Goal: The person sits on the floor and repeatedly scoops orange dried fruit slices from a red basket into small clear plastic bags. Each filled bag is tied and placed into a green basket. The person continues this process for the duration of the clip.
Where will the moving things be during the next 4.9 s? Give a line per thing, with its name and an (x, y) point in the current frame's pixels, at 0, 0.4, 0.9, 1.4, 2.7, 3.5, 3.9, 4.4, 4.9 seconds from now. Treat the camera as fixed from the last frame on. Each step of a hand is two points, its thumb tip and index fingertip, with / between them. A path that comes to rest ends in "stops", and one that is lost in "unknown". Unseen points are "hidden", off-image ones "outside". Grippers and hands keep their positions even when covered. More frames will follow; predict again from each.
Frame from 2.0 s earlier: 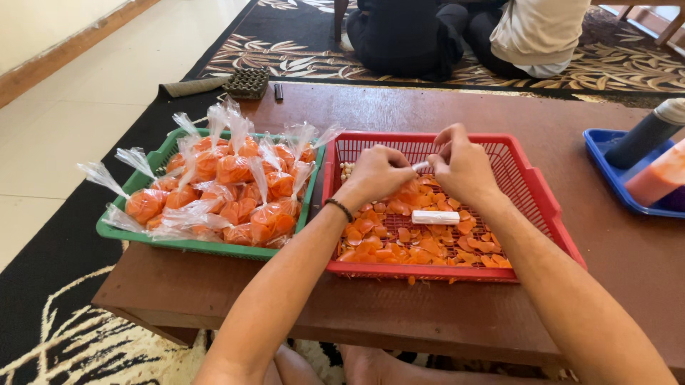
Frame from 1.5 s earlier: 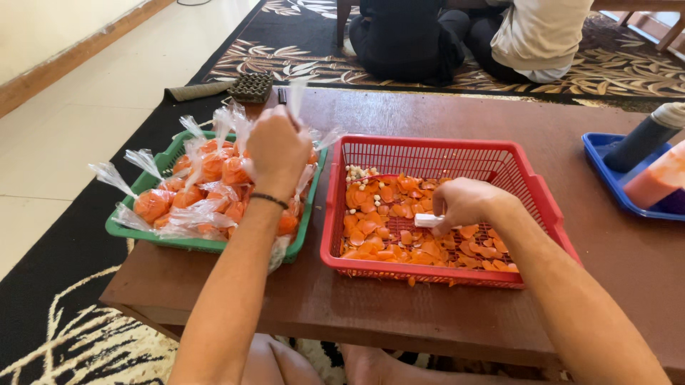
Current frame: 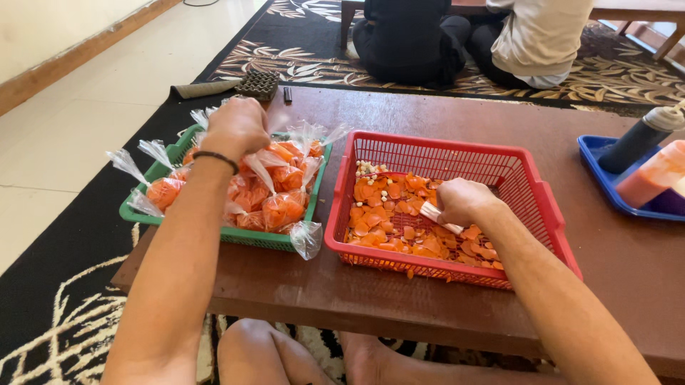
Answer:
white folded bundle of plastic bags: (441, 218) (441, 229) (424, 214) stops
small clear plastic bag: hidden hidden (425, 196) (413, 157) (419, 173) (424, 166) (420, 176) (424, 161) (427, 154)
left hand: (267, 139)/(270, 137) (331, 117)/(337, 81) (417, 192)/(427, 176) (396, 140)/(400, 148) (420, 145)/(418, 143) (419, 130)/(415, 150) (427, 150)/(424, 151) (432, 145)/(428, 150) (421, 153)/(416, 142)
right hand: (437, 224)/(444, 213) (442, 233)/(435, 214) (434, 194)/(436, 198) (429, 170)/(431, 162) (429, 148)/(428, 148) (424, 141)/(427, 164) (423, 160)/(425, 156) (425, 150)/(429, 147) (434, 144)/(446, 141)

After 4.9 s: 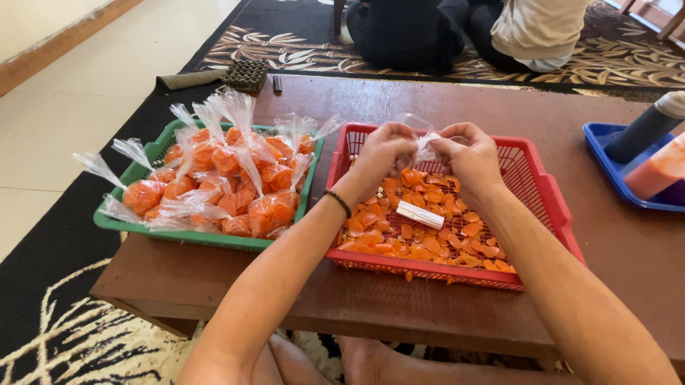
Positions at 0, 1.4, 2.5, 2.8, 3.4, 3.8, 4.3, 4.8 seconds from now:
small clear plastic bag: (422, 149) (409, 159) (408, 171) (404, 170) (391, 144) (394, 151) (403, 180) (404, 192)
handful of orange slices: hidden hidden hidden hidden (360, 224) (365, 239) (426, 195) (407, 185)
left hand: (415, 148)/(410, 136) (407, 152)/(404, 148) (409, 161)/(410, 156) (408, 160)/(408, 158) (382, 132)/(380, 131) (388, 139)/(388, 139) (396, 168)/(397, 166) (399, 190)/(404, 187)
right hand: (429, 139)/(442, 135) (413, 157)/(424, 148) (413, 173)/(411, 164) (407, 173)/(401, 161) (347, 246)/(354, 216) (364, 256)/(350, 243) (420, 211)/(408, 209) (412, 188)/(401, 174)

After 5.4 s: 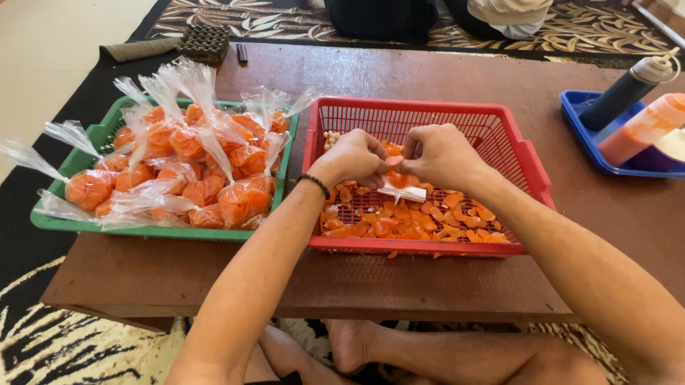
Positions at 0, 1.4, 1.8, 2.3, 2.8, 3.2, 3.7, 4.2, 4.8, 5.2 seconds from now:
small clear plastic bag: (395, 173) (388, 181) (387, 181) (386, 182) (384, 182) (383, 180) (392, 182) (378, 181) stops
handful of orange slices: (396, 178) (388, 186) (386, 186) (382, 187) (381, 187) (380, 187) (392, 188) (375, 187) stops
left hand: (390, 166)/(390, 165) (380, 167)/(386, 166) (385, 163)/(386, 159) (379, 165)/(384, 160) (379, 168)/(387, 158) (374, 168)/(383, 159) (380, 171)/(389, 159) (372, 172)/(381, 165) (380, 162)/(383, 153) (381, 152)/(382, 146)
right hand: (396, 167)/(406, 162) (395, 174)/(387, 156) (402, 169)/(403, 160) (416, 237)/(399, 211) (415, 182)/(407, 180) (391, 153)/(383, 148) (406, 166)/(402, 153) (400, 233)/(391, 206) (408, 158)/(402, 146) (391, 169)/(387, 156)

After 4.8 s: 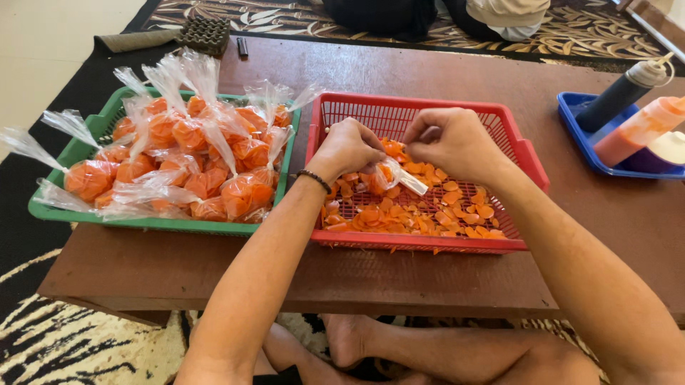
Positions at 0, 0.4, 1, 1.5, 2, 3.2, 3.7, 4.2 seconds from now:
small clear plastic bag: (382, 176) (381, 173) (399, 152) (392, 149) (400, 141) (389, 172) (397, 155) (393, 173)
handful of orange slices: (378, 182) (379, 177) (397, 160) (389, 158) hidden (385, 185) (384, 180) (392, 185)
left hand: (382, 157)/(385, 149) (383, 147)/(384, 142) (397, 150)/(410, 147) (391, 128)/(397, 140) (408, 155)/(404, 148) (401, 174)/(404, 168) (425, 158)/(413, 161) (414, 159)/(407, 156)
right hand: (410, 154)/(404, 141) (393, 164)/(389, 152) (400, 136)/(391, 109) (391, 164)/(401, 136) (413, 113)/(414, 115) (387, 146)/(393, 138) (400, 115)/(406, 122) (399, 125)/(403, 128)

